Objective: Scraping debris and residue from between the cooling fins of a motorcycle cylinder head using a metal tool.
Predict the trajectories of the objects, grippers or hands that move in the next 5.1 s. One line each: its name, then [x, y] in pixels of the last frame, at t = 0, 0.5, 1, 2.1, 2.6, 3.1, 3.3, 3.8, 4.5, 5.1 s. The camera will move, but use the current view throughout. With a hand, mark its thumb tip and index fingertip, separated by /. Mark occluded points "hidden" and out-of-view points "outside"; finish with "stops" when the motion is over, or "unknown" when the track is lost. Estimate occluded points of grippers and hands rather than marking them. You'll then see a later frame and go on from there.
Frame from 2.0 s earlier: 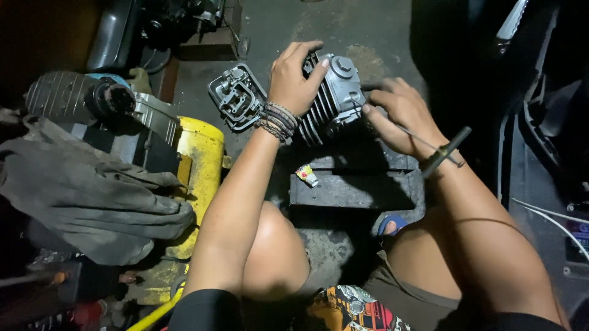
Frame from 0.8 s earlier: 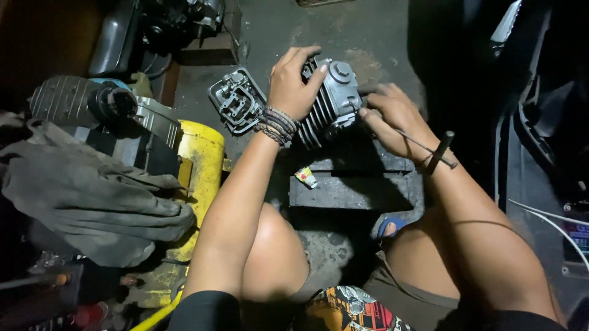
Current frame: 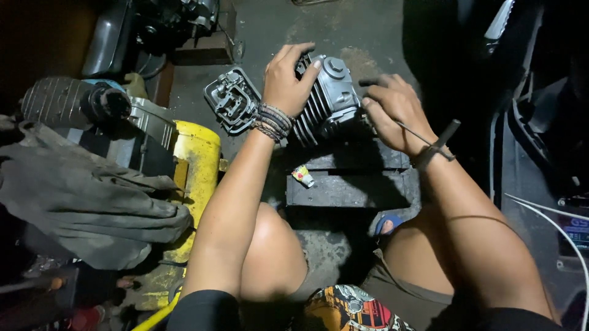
metal T-handle tool: [409, 130] [406, 135] [405, 138] [391, 139] [397, 138] [401, 136] [397, 137] [387, 138] [393, 135] [396, 133]
right hand: [368, 103]/[367, 107] [364, 106]/[362, 105] [359, 109]/[354, 101] [356, 111]/[356, 105] [360, 107]/[362, 113] [361, 108]/[361, 109] [358, 109]/[361, 110] [353, 110]/[355, 106] [356, 108]/[359, 108] [359, 107]/[361, 107]

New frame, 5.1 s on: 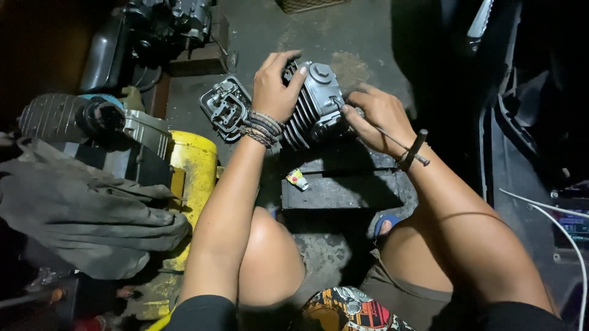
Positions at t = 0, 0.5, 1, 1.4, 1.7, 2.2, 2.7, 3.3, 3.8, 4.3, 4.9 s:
metal T-handle tool: [386, 134] [380, 139] [374, 140] [374, 140] [379, 139] [380, 138] [369, 143] [368, 141] [369, 144] [367, 142] [359, 147]

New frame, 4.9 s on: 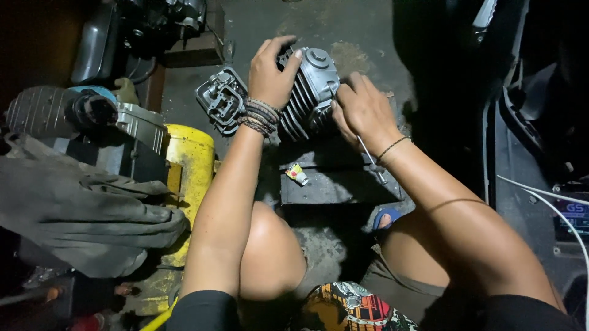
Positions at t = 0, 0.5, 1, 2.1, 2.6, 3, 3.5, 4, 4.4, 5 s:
left hand: [297, 54]/[293, 41] [297, 54]/[293, 40] [297, 54]/[292, 40] [310, 68]/[299, 40] stops

